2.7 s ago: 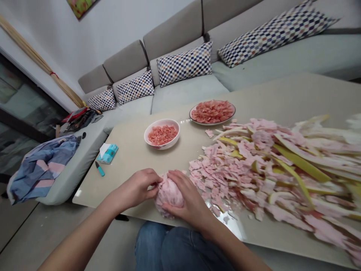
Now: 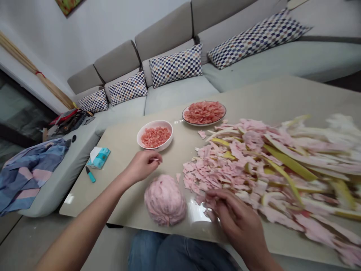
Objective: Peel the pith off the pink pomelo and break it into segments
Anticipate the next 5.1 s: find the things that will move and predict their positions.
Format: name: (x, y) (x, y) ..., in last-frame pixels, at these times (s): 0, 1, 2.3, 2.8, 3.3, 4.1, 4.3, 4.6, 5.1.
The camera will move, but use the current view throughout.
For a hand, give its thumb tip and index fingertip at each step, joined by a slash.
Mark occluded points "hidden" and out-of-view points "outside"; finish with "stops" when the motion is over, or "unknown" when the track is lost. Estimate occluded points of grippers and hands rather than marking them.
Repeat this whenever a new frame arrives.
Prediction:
peeled pink pomelo: (165, 199) (165, 201) (168, 201) (164, 201) (163, 199) (164, 200) (164, 200) (163, 199) (157, 204)
left hand: (156, 163)/(163, 165) (169, 218)/(160, 179) (169, 218)/(159, 181) (168, 219)/(153, 182) (171, 216)/(156, 184) (156, 210)/(152, 183) (139, 188)/(146, 183) (147, 186)/(157, 193) (151, 212)/(143, 179)
right hand: (217, 201)/(209, 198) (168, 194)/(167, 192) (166, 184)/(164, 184) (209, 166)/(202, 169) unknown

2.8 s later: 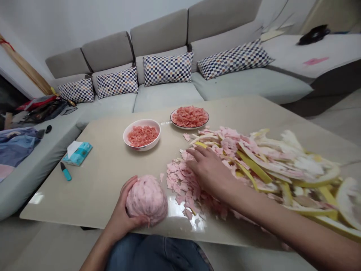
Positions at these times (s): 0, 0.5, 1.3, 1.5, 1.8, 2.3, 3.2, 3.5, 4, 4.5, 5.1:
peeled pink pomelo: (147, 200) (146, 199) (146, 200) (146, 199) (145, 199) (139, 203) stops
left hand: (149, 219)/(137, 181) (152, 216)/(139, 183) (138, 210)/(136, 182) (122, 188)/(129, 182) (131, 186)/(140, 192) (132, 212)/(127, 178) (138, 210)/(126, 183) (139, 211)/(129, 180) (137, 212)/(128, 183) stops

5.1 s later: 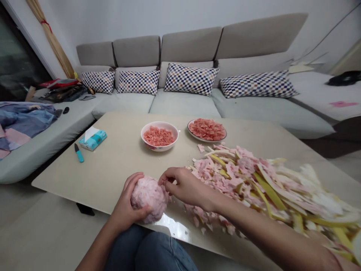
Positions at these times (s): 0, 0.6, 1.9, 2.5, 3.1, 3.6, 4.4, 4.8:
right hand: (166, 184)/(159, 187) (165, 188)/(158, 191) (165, 185)/(156, 183) (160, 185)/(156, 187) (198, 172)/(190, 175) (170, 195)/(164, 189) (163, 197)/(163, 198) (163, 192)/(161, 193)

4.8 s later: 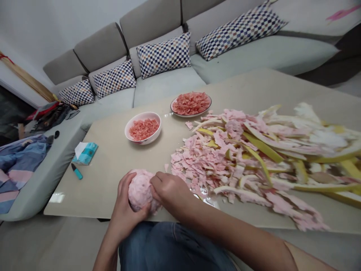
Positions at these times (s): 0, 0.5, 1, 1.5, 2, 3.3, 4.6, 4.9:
peeled pink pomelo: (144, 192) (145, 193) (145, 193) (145, 192) (145, 191) (146, 190) (145, 187) (143, 180)
left hand: (144, 202)/(135, 175) (145, 202)/(136, 176) (145, 206)/(132, 176) (152, 203)/(134, 175) (151, 201)/(135, 175) (148, 202)/(136, 174) (149, 200)/(134, 170) (149, 198)/(135, 164)
right hand: (154, 186)/(154, 187) (157, 180)/(154, 180) (200, 166)/(193, 158) (159, 193)/(156, 195) (160, 190)/(157, 192) (157, 180)/(158, 182) (165, 180)/(158, 176) (155, 186)/(155, 189)

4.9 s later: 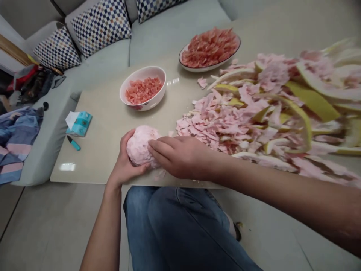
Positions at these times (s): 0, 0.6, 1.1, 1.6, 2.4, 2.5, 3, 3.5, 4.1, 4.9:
left hand: (150, 165)/(133, 131) (151, 165)/(132, 130) (152, 164)/(133, 131) (152, 164)/(133, 131) (150, 165)/(131, 132) (150, 164)/(132, 131) (147, 166)/(131, 133) (146, 165)/(130, 129) (156, 160)/(134, 134) (155, 160)/(134, 133)
right hand: (158, 153)/(157, 156) (151, 153)/(152, 156) (156, 146)/(154, 149) (157, 143)/(152, 142) (157, 140)/(151, 137) (156, 136)/(153, 137) (223, 114)/(210, 113) (158, 142)/(150, 138) (153, 141)/(151, 144) (158, 136)/(156, 139)

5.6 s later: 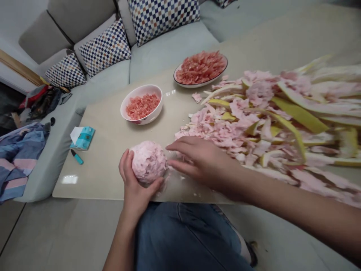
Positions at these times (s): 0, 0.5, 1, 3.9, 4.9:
left hand: (159, 177)/(131, 151) (157, 174)/(134, 151) (155, 176)/(134, 151) (139, 174)/(133, 156) (132, 171)/(129, 159)
right hand: (171, 157)/(168, 149) (164, 148)/(165, 151) (156, 157)/(158, 161) (190, 141)/(185, 141) (142, 143)/(136, 144)

